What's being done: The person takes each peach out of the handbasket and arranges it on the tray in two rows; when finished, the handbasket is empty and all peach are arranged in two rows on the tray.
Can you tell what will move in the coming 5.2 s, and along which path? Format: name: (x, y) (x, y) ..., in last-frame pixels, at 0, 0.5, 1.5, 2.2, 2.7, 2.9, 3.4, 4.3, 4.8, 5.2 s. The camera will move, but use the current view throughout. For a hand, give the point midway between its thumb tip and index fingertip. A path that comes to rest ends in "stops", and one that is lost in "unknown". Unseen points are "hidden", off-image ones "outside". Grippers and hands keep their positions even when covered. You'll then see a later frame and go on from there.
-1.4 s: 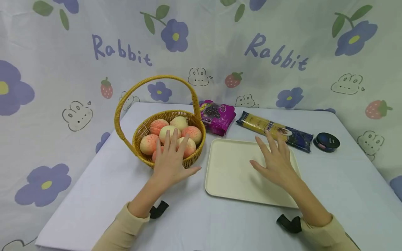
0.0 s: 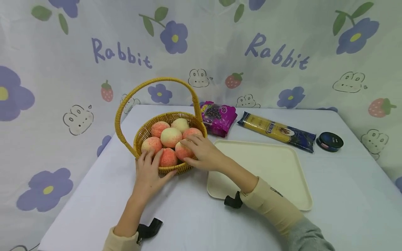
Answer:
pink and cream peach: (185, 150) (185, 150) (190, 154) (190, 153) (191, 149) (193, 145) (197, 142) (226, 138) (252, 144) (272, 147)
left hand: (164, 162) (166, 162) (174, 166) stops
right hand: (178, 151) (177, 153) (182, 160) (180, 158) (179, 151) (181, 148) (186, 148) (216, 142) (242, 147) (263, 151)

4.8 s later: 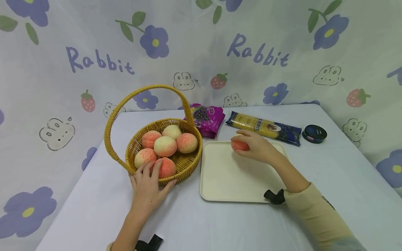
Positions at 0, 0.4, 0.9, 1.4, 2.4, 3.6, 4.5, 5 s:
pink and cream peach: (241, 143) (260, 145) (269, 148) (269, 149) (266, 150) hidden (267, 151) (267, 151)
right hand: (231, 147) (252, 149) (261, 149) (263, 146) (258, 147) (221, 139) (186, 144) (178, 148)

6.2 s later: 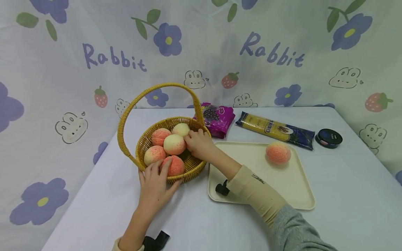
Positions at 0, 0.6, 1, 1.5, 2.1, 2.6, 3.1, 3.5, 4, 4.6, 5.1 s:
pink and cream peach: (194, 142) (194, 142) (194, 140) (195, 137) (199, 135) (209, 134) (228, 133) (240, 140) (249, 147) (253, 151) (255, 151)
right hand: (182, 143) (184, 145) (184, 141) (184, 139) (189, 139) (200, 137) (218, 134) (230, 141) (240, 147) (241, 148) (235, 145)

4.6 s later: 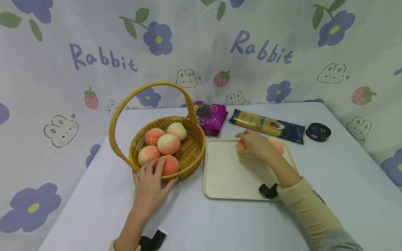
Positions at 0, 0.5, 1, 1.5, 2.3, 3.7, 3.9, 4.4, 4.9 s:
reddish pink peach: (169, 165) (169, 165) (169, 165) (169, 165) (169, 165) (166, 166) (167, 165) (171, 162) (177, 156)
right hand: (235, 145) (228, 142) (214, 138) (193, 145) (159, 167) (155, 168) (158, 168) (162, 165) (168, 158)

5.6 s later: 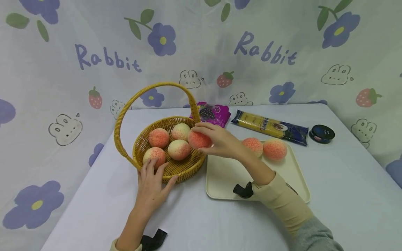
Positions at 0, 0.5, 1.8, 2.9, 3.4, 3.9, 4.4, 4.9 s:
reddish pink peach: (200, 139) (215, 136) (223, 142) stops
right hand: (191, 141) (207, 138) (215, 144) (214, 145) (212, 143) (205, 141) (193, 143) (181, 148)

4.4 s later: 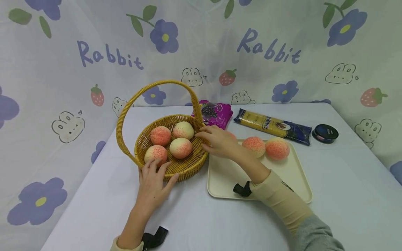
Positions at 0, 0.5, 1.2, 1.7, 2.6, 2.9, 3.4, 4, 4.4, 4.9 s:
right hand: (195, 142) (182, 147) (174, 158) (172, 155) (163, 152) (164, 152) (164, 152) (167, 154) stops

